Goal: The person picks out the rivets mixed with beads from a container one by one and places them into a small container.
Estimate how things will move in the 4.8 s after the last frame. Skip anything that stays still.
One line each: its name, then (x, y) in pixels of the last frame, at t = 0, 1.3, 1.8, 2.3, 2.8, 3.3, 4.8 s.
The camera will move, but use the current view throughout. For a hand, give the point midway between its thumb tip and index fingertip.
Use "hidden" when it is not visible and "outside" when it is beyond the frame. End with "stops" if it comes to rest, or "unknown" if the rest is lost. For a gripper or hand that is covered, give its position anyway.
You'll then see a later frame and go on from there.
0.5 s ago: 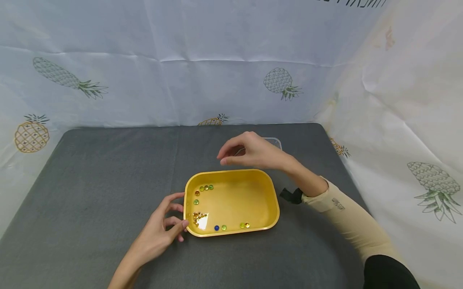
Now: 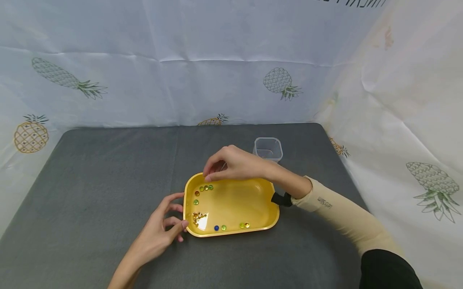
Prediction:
small gold rivet: hidden hidden hidden hidden (198, 215) (198, 215) (199, 198)
right hand: (205, 182) (193, 214) (196, 216) (196, 218) (198, 217) (197, 216) (197, 201)

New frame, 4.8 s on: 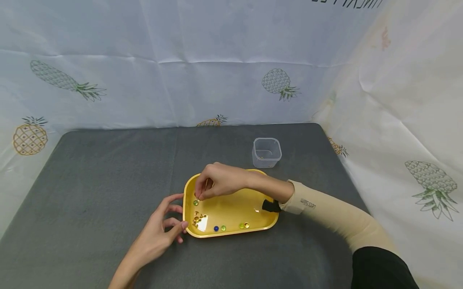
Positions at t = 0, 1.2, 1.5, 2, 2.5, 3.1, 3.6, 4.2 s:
small gold rivet: (198, 199) (204, 187) (207, 181) (217, 174) (226, 165) (236, 158) (245, 151) (253, 148)
right hand: (197, 201) (204, 187) (208, 183) (219, 175) (230, 167) (240, 158) (249, 152) (257, 149)

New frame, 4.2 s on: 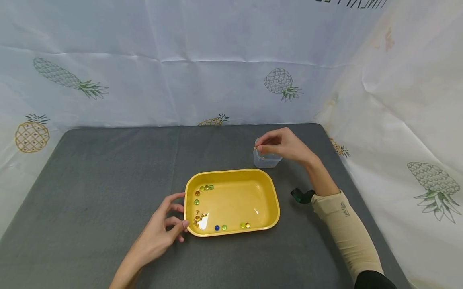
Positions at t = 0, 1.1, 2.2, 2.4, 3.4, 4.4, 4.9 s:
right hand: (259, 149) (265, 149) (264, 149) (265, 149) (264, 149) (255, 148) (247, 151)

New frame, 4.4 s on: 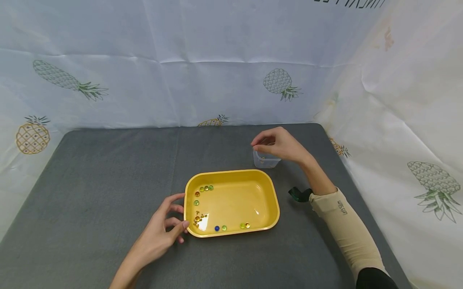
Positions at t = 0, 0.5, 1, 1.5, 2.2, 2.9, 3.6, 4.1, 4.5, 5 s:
right hand: (254, 148) (246, 151) (233, 159) (221, 168) (205, 184) (195, 199) (193, 210) (196, 214) stops

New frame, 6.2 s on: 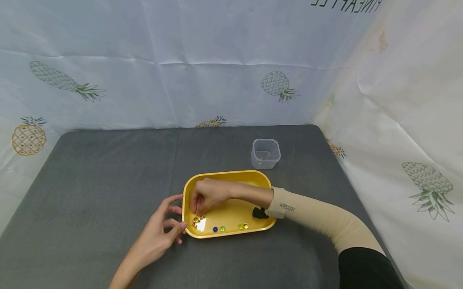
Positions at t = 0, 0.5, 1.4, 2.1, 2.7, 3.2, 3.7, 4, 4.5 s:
small gold rivet: (196, 214) (195, 211) (197, 203) (200, 196) (203, 190) (208, 183) (214, 175) (219, 170) (229, 163)
right hand: (195, 216) (194, 213) (195, 205) (199, 198) (202, 193) (209, 185) (215, 178) (220, 173) (231, 165)

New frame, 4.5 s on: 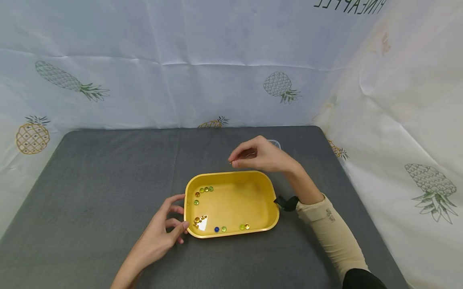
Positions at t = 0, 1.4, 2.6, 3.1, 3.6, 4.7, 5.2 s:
small gold rivet: (231, 163) (256, 148) hidden hidden hidden hidden hidden
right hand: (233, 165) (259, 149) stops

